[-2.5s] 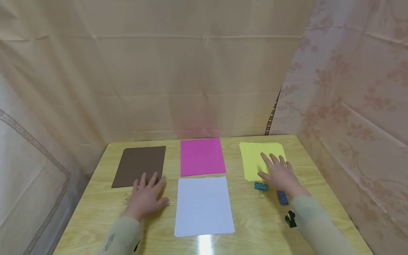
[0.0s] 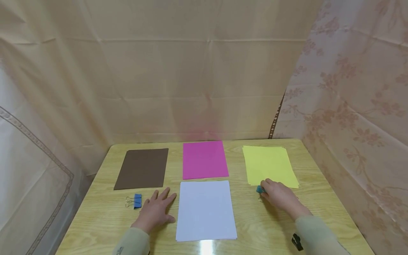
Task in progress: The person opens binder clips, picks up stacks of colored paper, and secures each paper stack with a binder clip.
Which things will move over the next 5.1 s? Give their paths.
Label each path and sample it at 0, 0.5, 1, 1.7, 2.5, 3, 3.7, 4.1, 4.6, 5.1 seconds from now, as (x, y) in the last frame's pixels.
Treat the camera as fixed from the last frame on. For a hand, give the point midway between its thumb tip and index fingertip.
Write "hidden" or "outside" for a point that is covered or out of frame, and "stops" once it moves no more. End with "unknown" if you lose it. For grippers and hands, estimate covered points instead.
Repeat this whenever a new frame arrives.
teal binder clip: (259, 189) (258, 190) (258, 191) (255, 193) (252, 193) (249, 192) stops

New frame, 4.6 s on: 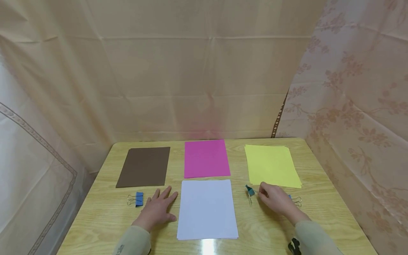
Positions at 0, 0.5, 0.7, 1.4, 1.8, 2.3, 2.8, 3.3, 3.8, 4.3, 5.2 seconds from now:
right hand: (260, 194) (260, 195) (260, 195) (259, 195) (259, 196) (260, 196) (260, 195) (256, 191) (253, 191) (251, 194) (251, 196)

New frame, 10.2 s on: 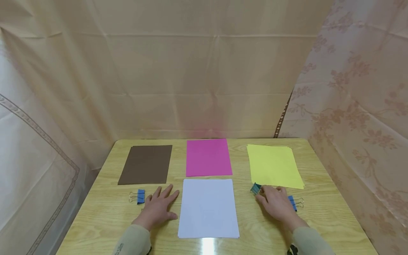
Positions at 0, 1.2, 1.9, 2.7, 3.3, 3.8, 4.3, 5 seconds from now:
left hand: (178, 204) (181, 192) (199, 195) (199, 194) (196, 198) (195, 197) (195, 200) (192, 196)

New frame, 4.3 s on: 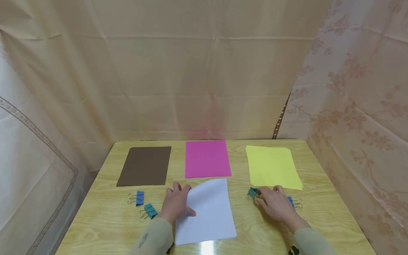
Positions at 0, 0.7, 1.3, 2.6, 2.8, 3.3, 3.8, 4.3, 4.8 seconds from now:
teal binder clip: (253, 192) (253, 192) (252, 192) (251, 195) (250, 195) (249, 193) (247, 191) (245, 190) (244, 189)
stack of white paper: (205, 212) (204, 211) (203, 211) (205, 211) (205, 211) (206, 209) (208, 205) stops
left hand: (194, 201) (191, 197) (185, 192) (183, 196) (185, 195) (186, 192) (186, 188) stops

